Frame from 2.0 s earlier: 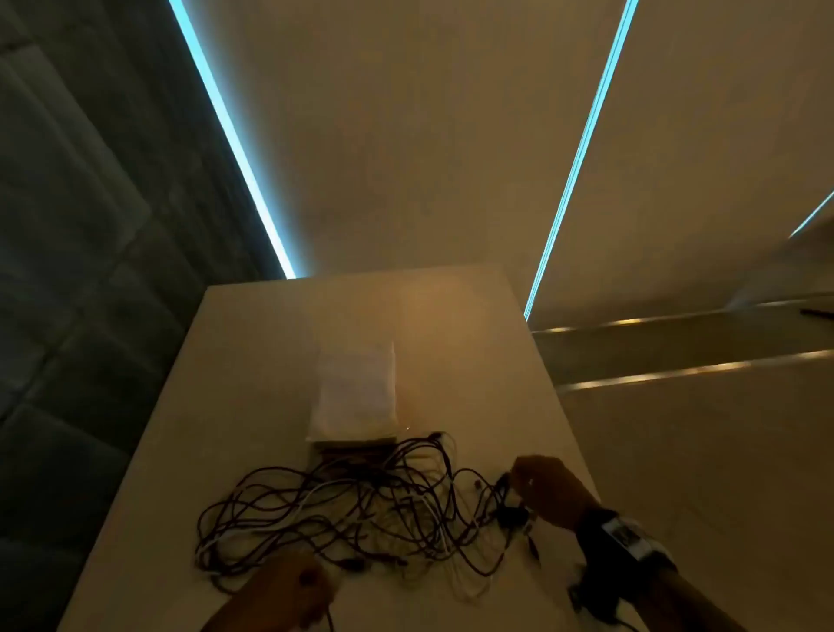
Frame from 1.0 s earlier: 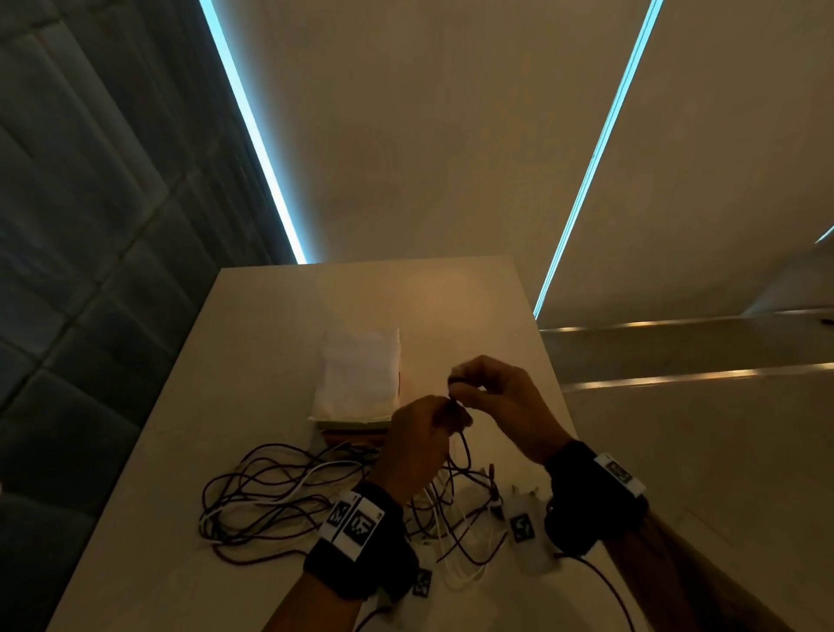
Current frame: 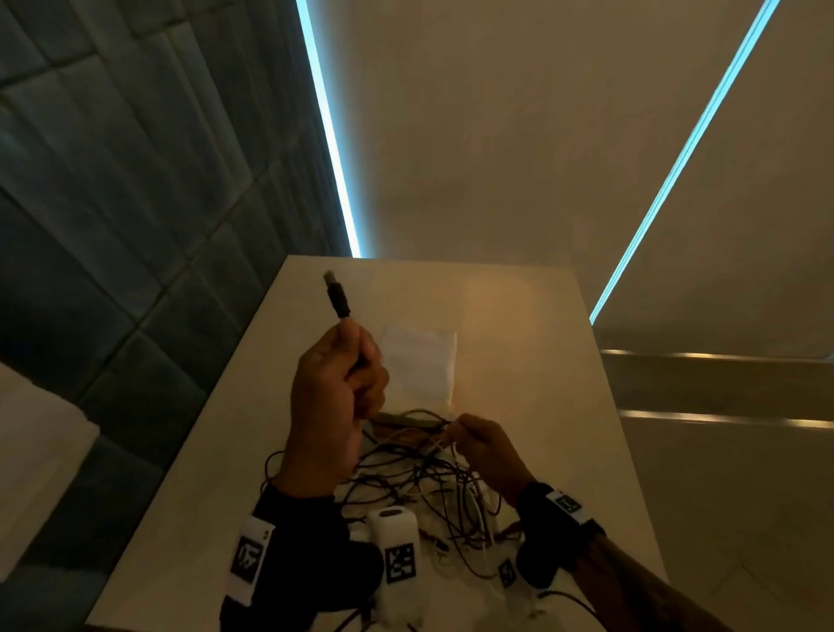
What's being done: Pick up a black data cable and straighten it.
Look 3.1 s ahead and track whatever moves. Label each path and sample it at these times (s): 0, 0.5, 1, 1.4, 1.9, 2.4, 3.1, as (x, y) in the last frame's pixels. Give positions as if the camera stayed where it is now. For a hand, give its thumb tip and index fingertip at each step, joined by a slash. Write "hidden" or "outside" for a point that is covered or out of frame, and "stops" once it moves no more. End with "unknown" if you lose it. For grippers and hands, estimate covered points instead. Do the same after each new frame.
black data cable with slim plug: (384, 410) (394, 417) (388, 431) (347, 432) (374, 416) (364, 429) (343, 388)
left hand: (348, 323)/(369, 360) (379, 348)/(395, 381) (357, 351)/(378, 386) (306, 336)/(328, 366) (325, 343)/(343, 370) (331, 339)/(347, 378) (310, 348)/(331, 374)
right hand: (454, 427)/(447, 447) (429, 414)/(432, 435) (426, 441)/(429, 471) (434, 425)/(431, 446) (397, 436)/(406, 445) (409, 447)/(406, 463) (364, 372)/(370, 381)

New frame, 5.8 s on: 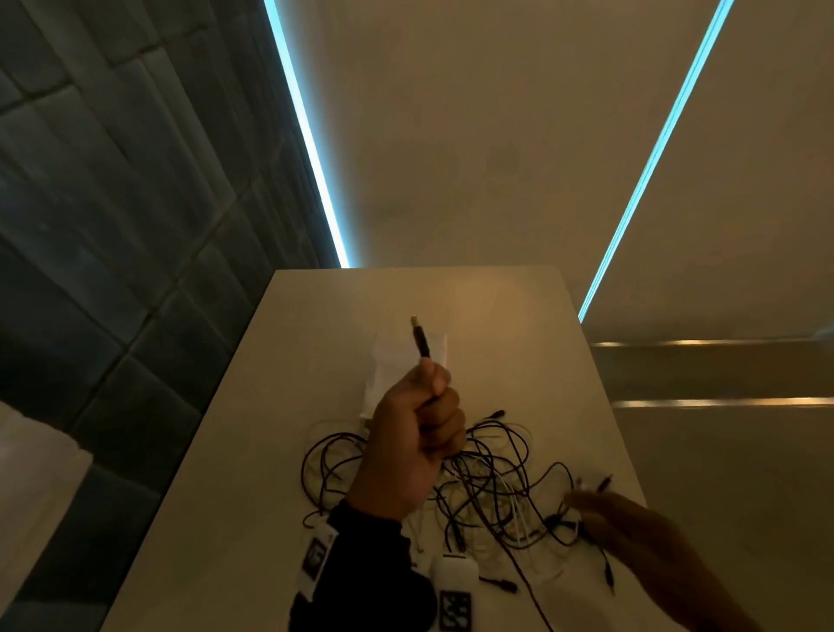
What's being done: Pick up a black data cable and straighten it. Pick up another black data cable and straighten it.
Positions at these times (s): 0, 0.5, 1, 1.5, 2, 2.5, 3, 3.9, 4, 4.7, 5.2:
black data cable with slim plug: (463, 482) (463, 476) (435, 452) (417, 462) (429, 380) (397, 382) (363, 379) (339, 387) (332, 388) (278, 354) (324, 374)
black data cable with silver-trimmed USB plug: (589, 533) (589, 533) (589, 533) (589, 531) (520, 421) (428, 414) (389, 429) (353, 424) (356, 435) (336, 438) (334, 404)
left hand: (431, 364)/(441, 395) (439, 399)/(424, 431) (391, 352)/(410, 378) (371, 357)/(390, 383) (446, 375)/(459, 392) (414, 372)/(436, 384) (351, 356)/(376, 377) (324, 359)/(343, 380) (318, 356)/(336, 377) (282, 350)/(301, 372) (317, 366)/(341, 386)

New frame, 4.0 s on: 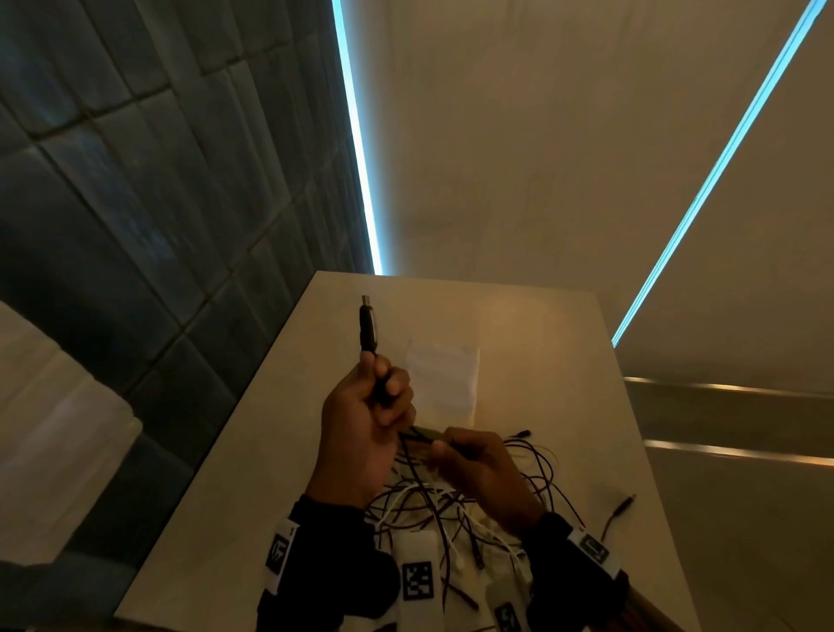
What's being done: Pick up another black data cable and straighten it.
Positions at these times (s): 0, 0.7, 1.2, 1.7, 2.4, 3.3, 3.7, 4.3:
black data cable with slim plug: (380, 384) (337, 346) (371, 371) (369, 348) (365, 357) (354, 343) (329, 326) (362, 355)
black data cable with silver-trimmed USB plug: (407, 430) (380, 433) (387, 398) (395, 429) (381, 426) (386, 409) (368, 399) (372, 383)
left hand: (370, 353)/(386, 374) (340, 343)/(356, 366) (365, 363)/(387, 384) (366, 351)/(380, 376) (358, 357)/(376, 379) (352, 340)/(366, 363) (328, 330)/(343, 353) (355, 359)/(375, 376)
right hand: (431, 439)/(433, 467) (444, 467)/(444, 481) (413, 395)/(411, 413) (428, 456)/(435, 481) (433, 438)/(431, 454) (422, 431)/(425, 457) (426, 453)/(427, 468) (392, 393)/(398, 394)

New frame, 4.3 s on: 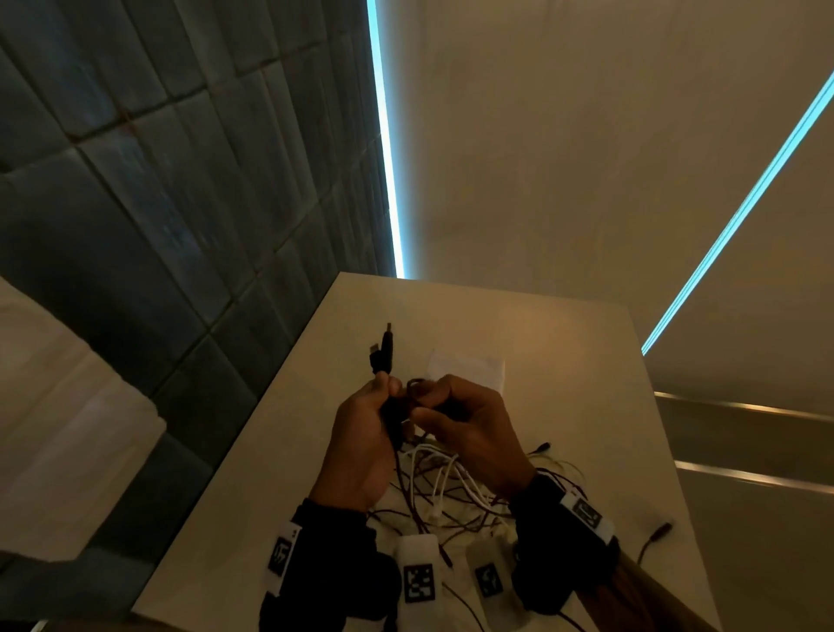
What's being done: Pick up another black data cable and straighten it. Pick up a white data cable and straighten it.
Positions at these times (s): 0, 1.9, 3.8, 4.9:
black data cable with slim plug: (387, 371) hidden (445, 341) (500, 376)
black data cable with silver-trimmed USB plug: (401, 410) hidden (463, 446) (501, 397)
thin black data cable: (638, 579) (638, 579) (638, 579) (539, 413)

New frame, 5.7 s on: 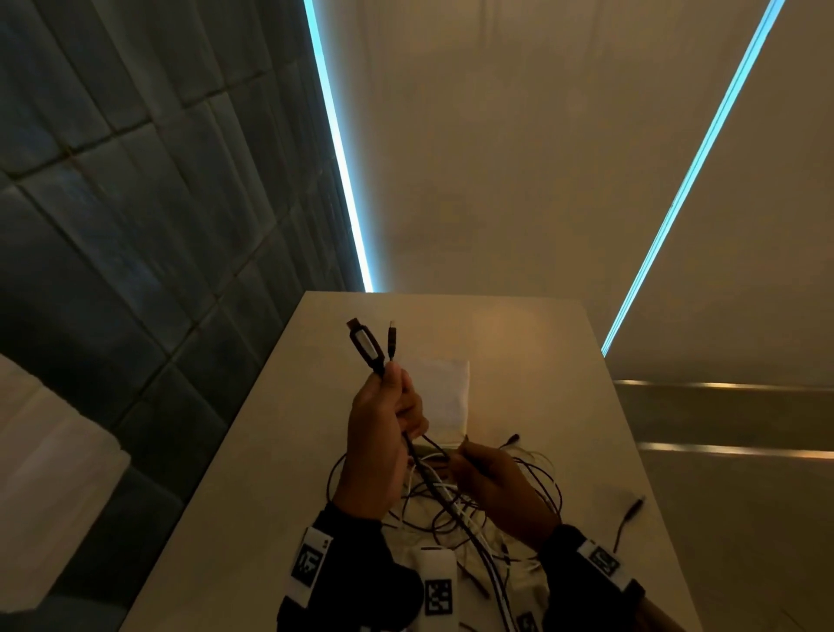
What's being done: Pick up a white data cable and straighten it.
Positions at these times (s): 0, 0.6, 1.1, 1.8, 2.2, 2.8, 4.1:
black data cable with slim plug: (383, 371) (348, 385) (347, 361) (341, 381) (357, 383) (338, 356) (324, 353)
black data cable with silver-trimmed USB plug: (407, 440) (377, 463) (391, 453) (372, 460) (379, 442) (376, 461) (372, 457)
thin black data cable: (427, 439) (417, 399) (411, 440) (402, 450) (394, 407) (396, 408) (386, 404)
left hand: (390, 363)/(406, 389) (359, 380)/(373, 401) (360, 363)/(379, 385) (349, 372)/(373, 391) (363, 377)/(393, 395) (355, 367)/(375, 389) (344, 364)/(368, 389)
right hand: (451, 454)/(452, 480) (441, 409)/(439, 423) (427, 455)/(430, 481) (456, 473)/(461, 493) (418, 421)/(412, 433) (438, 473)/(438, 496) (424, 462)/(428, 486)

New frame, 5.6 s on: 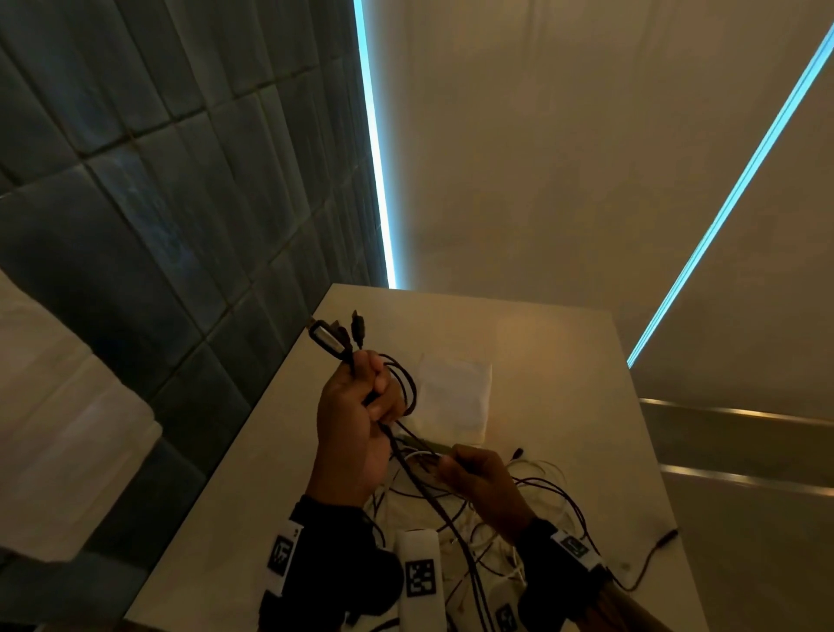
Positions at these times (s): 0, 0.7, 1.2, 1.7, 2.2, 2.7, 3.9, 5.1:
black data cable with slim plug: (344, 341) (389, 365) (357, 341) (325, 349) (364, 361) (325, 343) (344, 349) (349, 361)
black data cable with silver-trimmed USB plug: (388, 433) (402, 437) (392, 430) (359, 423) (394, 428) (380, 428) (388, 426) (387, 434)
thin black data cable: (407, 391) (422, 404) (413, 386) (377, 383) (402, 383) (395, 377) (405, 378) (402, 384)
left hand: (362, 352)/(382, 369) (397, 365)/(414, 388) (372, 350)/(390, 372) (336, 343)/(356, 363) (372, 355)/(393, 371) (347, 348)/(366, 364) (362, 350)/(377, 367) (363, 358)/(377, 373)
right hand: (440, 457)/(441, 478) (438, 398)/(448, 411) (442, 438)/(443, 463) (457, 453)/(460, 473) (408, 410)/(416, 416) (444, 443)/(447, 469) (430, 423)/(437, 447) (415, 416)/(417, 426)

